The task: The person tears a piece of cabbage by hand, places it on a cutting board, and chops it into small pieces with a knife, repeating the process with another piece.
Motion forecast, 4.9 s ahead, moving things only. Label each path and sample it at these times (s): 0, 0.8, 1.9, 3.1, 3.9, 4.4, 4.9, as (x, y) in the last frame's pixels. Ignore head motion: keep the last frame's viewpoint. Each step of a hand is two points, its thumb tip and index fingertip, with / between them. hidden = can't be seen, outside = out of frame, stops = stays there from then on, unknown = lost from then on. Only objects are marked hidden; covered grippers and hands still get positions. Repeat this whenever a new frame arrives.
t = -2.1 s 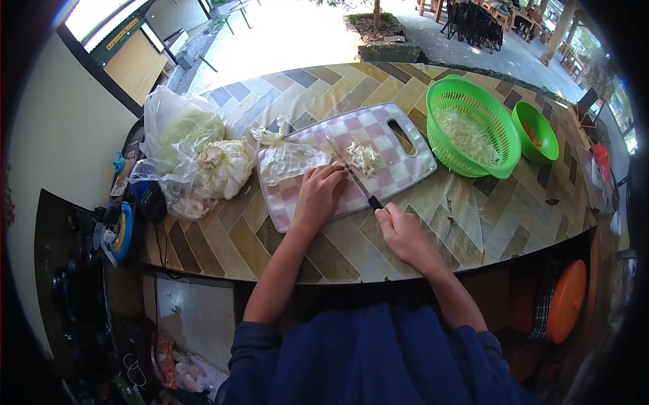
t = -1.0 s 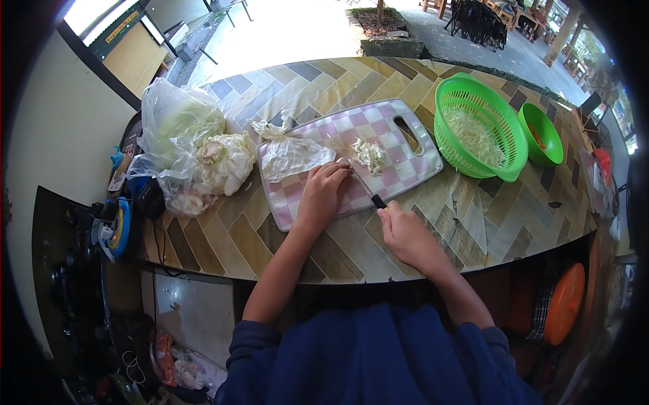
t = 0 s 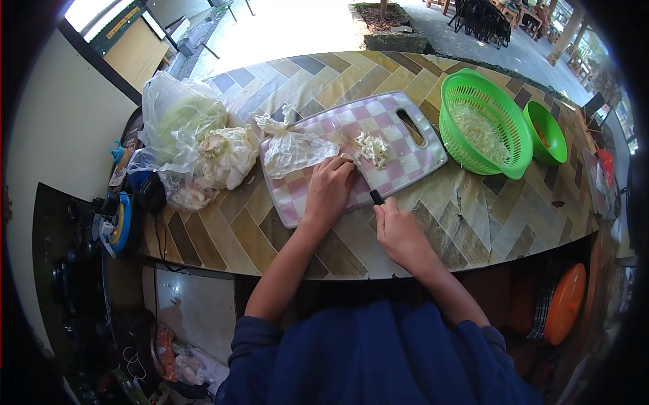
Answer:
left hand: (354, 173)/(353, 168) (356, 171)/(353, 168) (349, 177)/(353, 167) (355, 187)/(353, 171) stops
right hand: (376, 207)/(388, 214) (382, 207)/(390, 214) (382, 205)/(391, 211) (382, 202)/(390, 211) (386, 197)/(391, 208) (376, 204)/(386, 210) (385, 197)/(391, 206)

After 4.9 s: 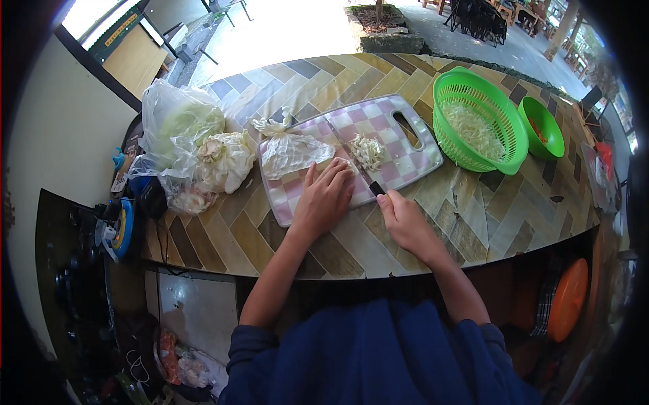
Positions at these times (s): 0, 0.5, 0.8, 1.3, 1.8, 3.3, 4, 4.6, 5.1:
left hand: (349, 188)/(350, 174) (350, 188)/(348, 173) (350, 187)/(350, 172) (351, 186)/(350, 173) (349, 189)/(349, 172) (344, 175)/(345, 169) stops
right hand: (380, 197)/(386, 206) (369, 207)/(381, 212) (371, 185)/(378, 194) (372, 205)/(382, 212) (370, 187)/(379, 195) (380, 192)/(387, 202) (374, 204)/(383, 212) (375, 186)/(382, 200) (366, 200)/(376, 206)

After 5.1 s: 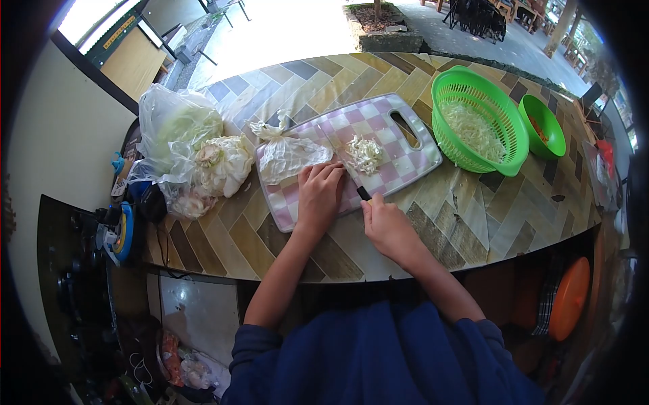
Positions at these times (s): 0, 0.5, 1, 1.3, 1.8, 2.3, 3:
right hand: (363, 203)/(374, 208) (376, 193)/(383, 207) (366, 205)/(376, 214) (368, 192)/(377, 201) (372, 211)/(379, 222) (368, 196)/(375, 208) (368, 215)/(379, 221)

